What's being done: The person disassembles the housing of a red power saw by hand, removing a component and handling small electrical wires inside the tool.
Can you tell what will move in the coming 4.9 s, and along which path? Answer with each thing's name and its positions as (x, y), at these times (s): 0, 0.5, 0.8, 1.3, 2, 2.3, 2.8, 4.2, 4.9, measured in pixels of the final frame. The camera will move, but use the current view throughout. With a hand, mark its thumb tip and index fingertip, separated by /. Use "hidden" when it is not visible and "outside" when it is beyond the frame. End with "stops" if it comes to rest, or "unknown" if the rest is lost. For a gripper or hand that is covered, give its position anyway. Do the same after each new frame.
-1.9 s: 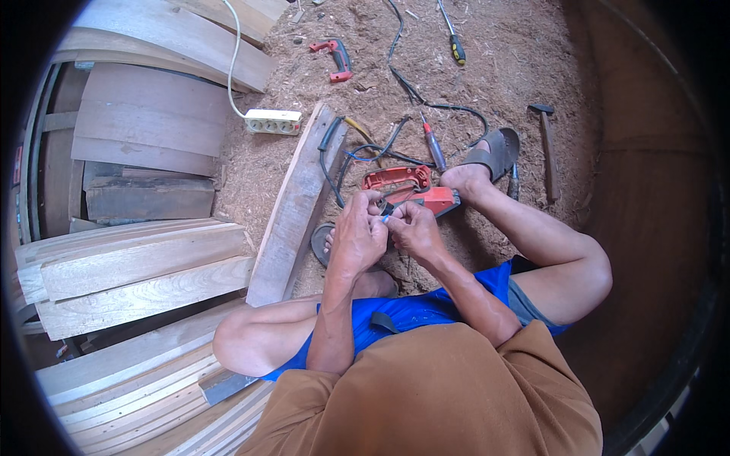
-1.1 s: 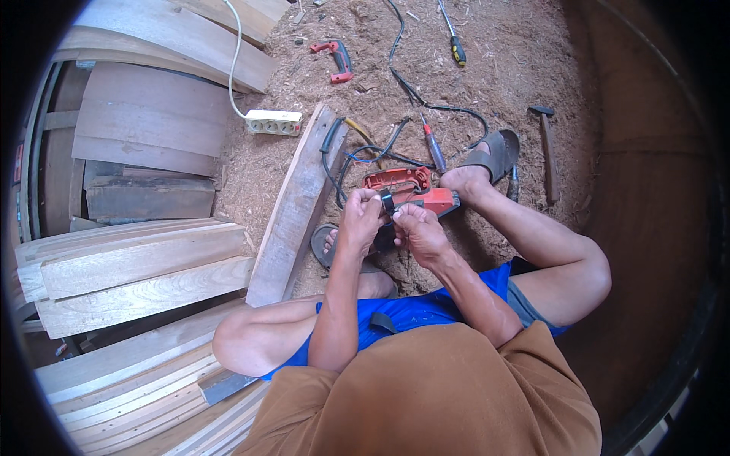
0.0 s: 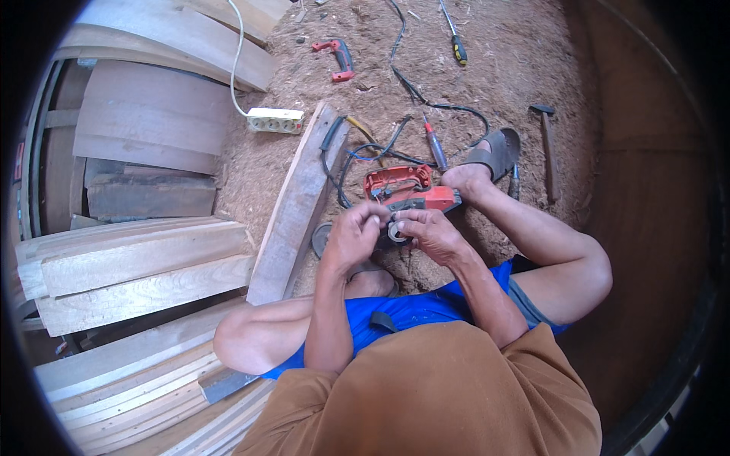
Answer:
roll of black electrical tape: (398, 231) (403, 234) (404, 239) (393, 239) (391, 220) (390, 212) (385, 207) (390, 205) (397, 230)
thin blue electrical wire: (384, 219) (401, 220) (400, 222) (394, 220) (394, 219) (391, 220) (395, 216) (399, 214) (384, 227)
left hand: (376, 221)/(386, 215) (398, 218)/(398, 221) (402, 218)/(401, 222) (393, 222)/(393, 215) (388, 216)/(387, 202) (384, 217)/(382, 204) (391, 224)/(386, 214) (382, 208)/(389, 192) (373, 204)/(381, 198)
right hand: (398, 223)/(390, 223) (401, 225)/(396, 233) (404, 228)/(397, 233) (396, 232)/(393, 224) (394, 227)/(407, 229) (395, 220)/(389, 219) (399, 211)/(400, 217) (397, 210)/(399, 219) (393, 227)/(387, 225)

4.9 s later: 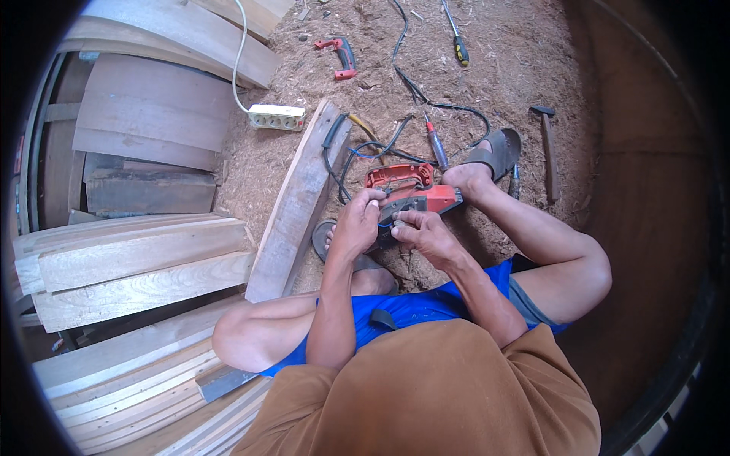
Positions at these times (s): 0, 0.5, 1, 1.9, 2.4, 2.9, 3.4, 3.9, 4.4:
roll of black electrical tape: (398, 228) (399, 233) (402, 233) (402, 225) (402, 216) (391, 195) (387, 197) (385, 197) (396, 220)
thin blue electrical wire: (384, 225) (400, 220) (398, 219) (398, 218) (393, 213) (397, 211) (394, 219) (381, 213) (385, 217)
left hand: (374, 202)/(381, 196) (400, 217)/(398, 216) (396, 215)/(395, 216) (397, 221)/(402, 212) (386, 209)/(385, 196) (392, 210)/(389, 200) (382, 201)/(378, 193) (381, 202)/(381, 189) (386, 200)/(400, 208)
right hand: (394, 225)/(388, 223) (397, 238)/(388, 234) (403, 230)/(397, 228) (400, 231)/(393, 223) (402, 228)/(414, 227) (401, 205)/(395, 207) (399, 205)/(398, 203) (410, 206)/(411, 176) (416, 232)/(408, 216)

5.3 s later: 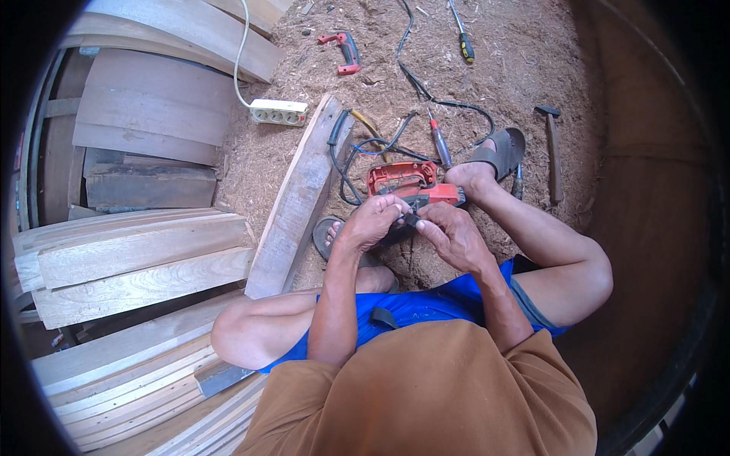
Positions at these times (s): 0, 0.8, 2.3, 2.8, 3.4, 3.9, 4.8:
roll of black electrical tape: (413, 220) (416, 222) (407, 217) (408, 216) (408, 204) (400, 187) (407, 191)
left hand: (402, 208)/(408, 213) (405, 214)/(410, 213) (393, 208)/(394, 208) (395, 210)/(396, 212) (395, 207)/(392, 202) (395, 204)/(392, 200) (393, 206)/(398, 197)
right hand: (421, 229)/(425, 222) (429, 230)/(427, 224) (408, 223)/(414, 235) (408, 220)/(414, 232) (402, 211)/(412, 217) (407, 204)/(409, 201) (411, 209)/(411, 196)

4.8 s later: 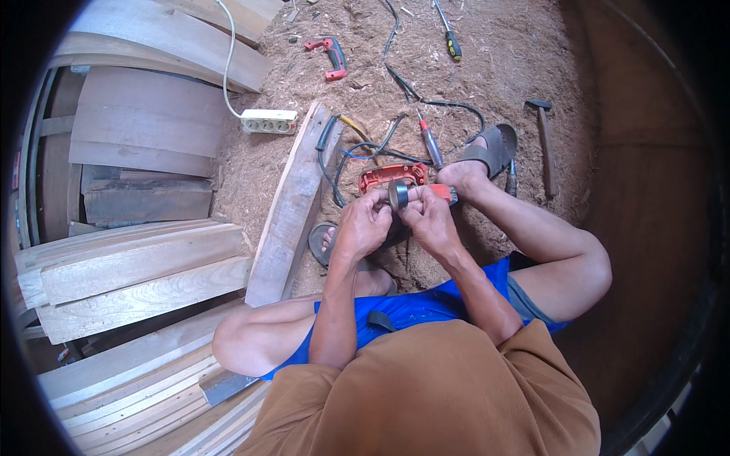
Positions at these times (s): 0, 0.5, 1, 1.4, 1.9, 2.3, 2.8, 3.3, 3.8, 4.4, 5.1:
roll of black electrical tape: (398, 194) (400, 209) (416, 223) (418, 234) (415, 239) (409, 228) (391, 206) (384, 191) (386, 193) (385, 187) (412, 217)
thin blue electrical wire: (390, 209) (387, 208) (394, 213) (405, 228) (404, 231) (402, 231) (392, 216) (395, 210) (398, 209) (384, 204) (399, 215)
left hand: (385, 210)/(389, 200) (384, 206)/(387, 198) (389, 210)/(389, 203) (395, 227)/(399, 223) (398, 231)/(398, 229) (400, 225)/(397, 222) (384, 206)/(380, 205) (387, 204)/(382, 203) (396, 213)/(388, 209) (385, 200)/(378, 199) (394, 216)/(398, 213)
right hand: (402, 211)/(402, 199) (405, 209)/(402, 196) (412, 232)/(418, 215) (417, 243)/(424, 230) (416, 250)/(425, 242) (409, 240)/(418, 233) (389, 218)/(397, 213) (395, 208)/(392, 213) (398, 200)/(400, 206) (410, 177)/(407, 177) (427, 233)/(420, 207)

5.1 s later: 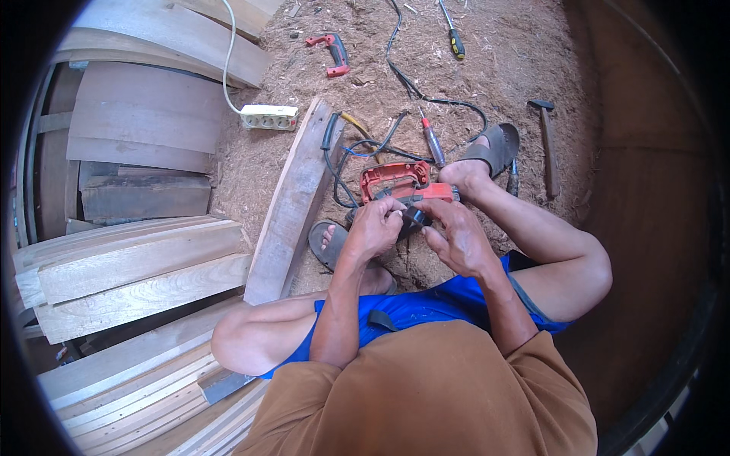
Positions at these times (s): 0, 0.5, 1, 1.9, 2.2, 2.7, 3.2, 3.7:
roll of black electrical tape: (414, 217) (417, 222) (401, 211) (402, 188) (399, 188) (396, 190) (409, 202) (423, 222)
left hand: (396, 215)/(399, 212) (403, 216)/(405, 214) (391, 205)/(387, 204) (402, 210)/(399, 208) (401, 214)/(392, 212) (394, 210)/(391, 205) (403, 212)/(410, 204) (411, 204)/(420, 213)
right hand: (430, 232)/(422, 206) (424, 235)/(424, 217) (413, 214)/(416, 209) (411, 207)/(399, 206) (406, 202)/(403, 203) (417, 180)/(420, 188) (419, 215)/(412, 183) (429, 231)/(429, 228)

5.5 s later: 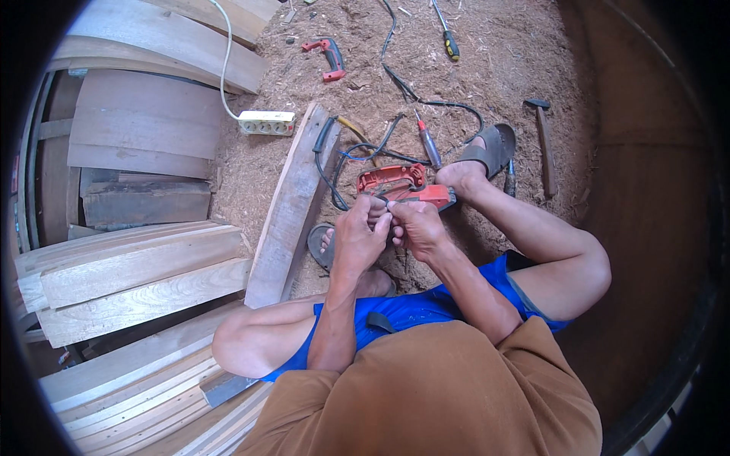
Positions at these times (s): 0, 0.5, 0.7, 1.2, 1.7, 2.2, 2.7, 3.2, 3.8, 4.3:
roll of black electrical tape: (380, 205) (379, 206) (385, 207) (380, 206) (393, 220) (404, 233) (407, 235) (412, 234) (406, 233) (397, 220)
thin blue electrical wire: (389, 209) (385, 221) (390, 220) (393, 214) (387, 220) (402, 221) (402, 221) (402, 222) (402, 225) (387, 220)
left hand: (385, 214)/(380, 206) (371, 210)/(363, 184) (382, 215)/(381, 184) (369, 210)/(371, 194) (381, 225)/(391, 209) (399, 216)/(398, 219) (400, 219)/(396, 226) (399, 221)/(397, 228) (398, 225)/(399, 224) (384, 219)/(392, 213)
right hand: (390, 203)/(393, 213) (394, 209)/(399, 218) (396, 210)/(398, 217) (394, 210)/(394, 217) (399, 211)/(391, 220) (401, 240)/(405, 249) (404, 241)/(404, 249) (408, 248)/(401, 239) (405, 236)/(396, 232) (391, 231)/(394, 220)

